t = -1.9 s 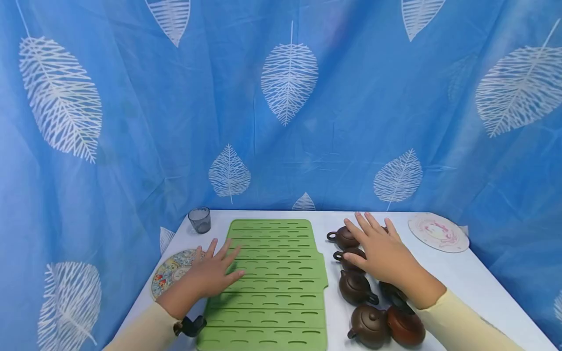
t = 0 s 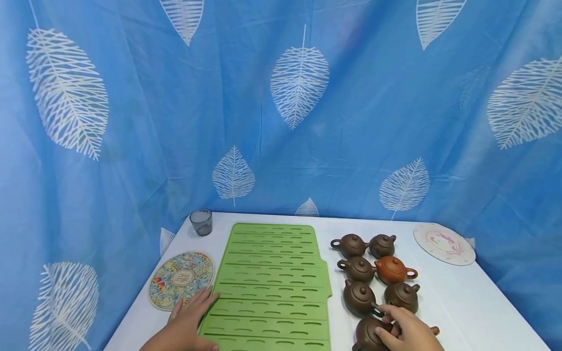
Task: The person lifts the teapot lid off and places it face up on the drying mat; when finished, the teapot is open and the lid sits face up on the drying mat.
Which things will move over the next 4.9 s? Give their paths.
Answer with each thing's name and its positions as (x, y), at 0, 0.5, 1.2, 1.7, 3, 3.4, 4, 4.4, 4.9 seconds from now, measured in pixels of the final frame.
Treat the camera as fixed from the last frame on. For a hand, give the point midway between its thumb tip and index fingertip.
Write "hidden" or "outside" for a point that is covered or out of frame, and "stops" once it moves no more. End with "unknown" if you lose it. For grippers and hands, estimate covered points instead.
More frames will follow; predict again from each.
dark brown teapot lid: (375, 330) (375, 330) (375, 316) (373, 308) (310, 320) (285, 321) (242, 324) (225, 318) (220, 321)
right hand: (377, 324) (376, 334) (383, 319) (380, 313) (314, 326) (288, 328) (245, 330) (230, 325) (224, 326)

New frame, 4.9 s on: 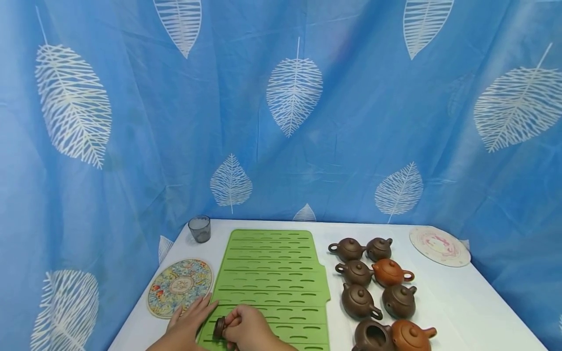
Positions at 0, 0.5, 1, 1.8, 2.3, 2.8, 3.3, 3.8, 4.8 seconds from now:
right hand: (223, 332) (224, 333) (231, 334) (280, 317) (335, 303) (384, 308) (415, 318) (413, 334) unknown

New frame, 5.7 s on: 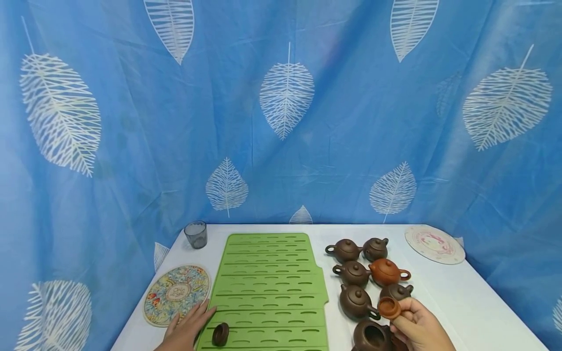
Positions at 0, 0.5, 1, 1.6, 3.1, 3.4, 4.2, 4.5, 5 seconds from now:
reddish-orange teapot lid: (389, 307) (360, 305) (326, 307) (286, 310) (246, 333) stops
right hand: (391, 314) (362, 309) (328, 310) (287, 315) (253, 336) (256, 337) (277, 308) (306, 295) (353, 287)

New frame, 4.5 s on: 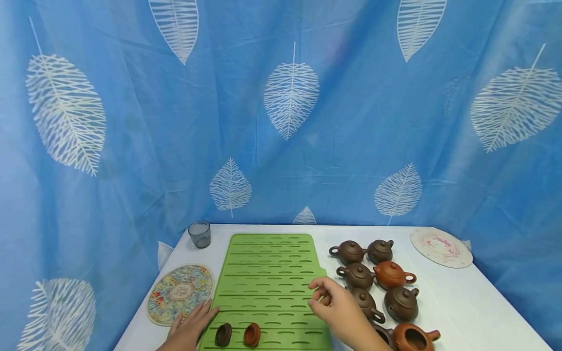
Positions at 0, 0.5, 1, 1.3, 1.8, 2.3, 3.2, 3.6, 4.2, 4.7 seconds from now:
dark brown teapot lid: (363, 297) (363, 297) (363, 297) (360, 297) (360, 296) (358, 286) (354, 287) (341, 291) (302, 310) (286, 328)
right hand: (309, 298) (357, 289) (366, 295) (363, 298) (363, 298) (364, 290) (355, 287) (341, 292) (302, 312) (287, 330)

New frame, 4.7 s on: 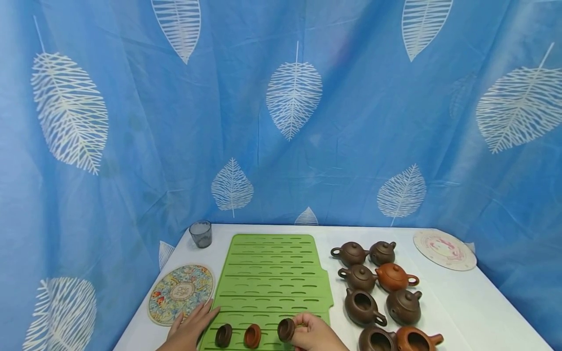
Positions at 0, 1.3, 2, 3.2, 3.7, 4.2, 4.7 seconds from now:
right hand: (288, 332) (294, 346) (308, 322) (403, 279) (404, 294) (405, 297) (410, 286)

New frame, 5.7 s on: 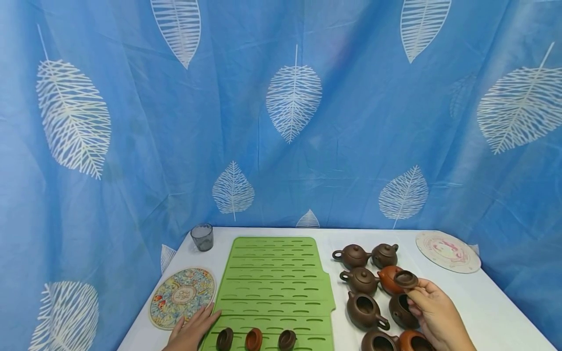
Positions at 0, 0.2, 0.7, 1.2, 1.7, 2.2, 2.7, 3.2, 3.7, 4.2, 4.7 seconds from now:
dark brown teapot lid: (405, 279) (398, 279) (369, 278) (321, 284) (283, 280) (251, 283) (230, 302) (230, 311) (231, 317) stops
right hand: (407, 284) (399, 283) (369, 283) (323, 286) (286, 286) (253, 287) (234, 306) (233, 316) (237, 316) (248, 310) (277, 287)

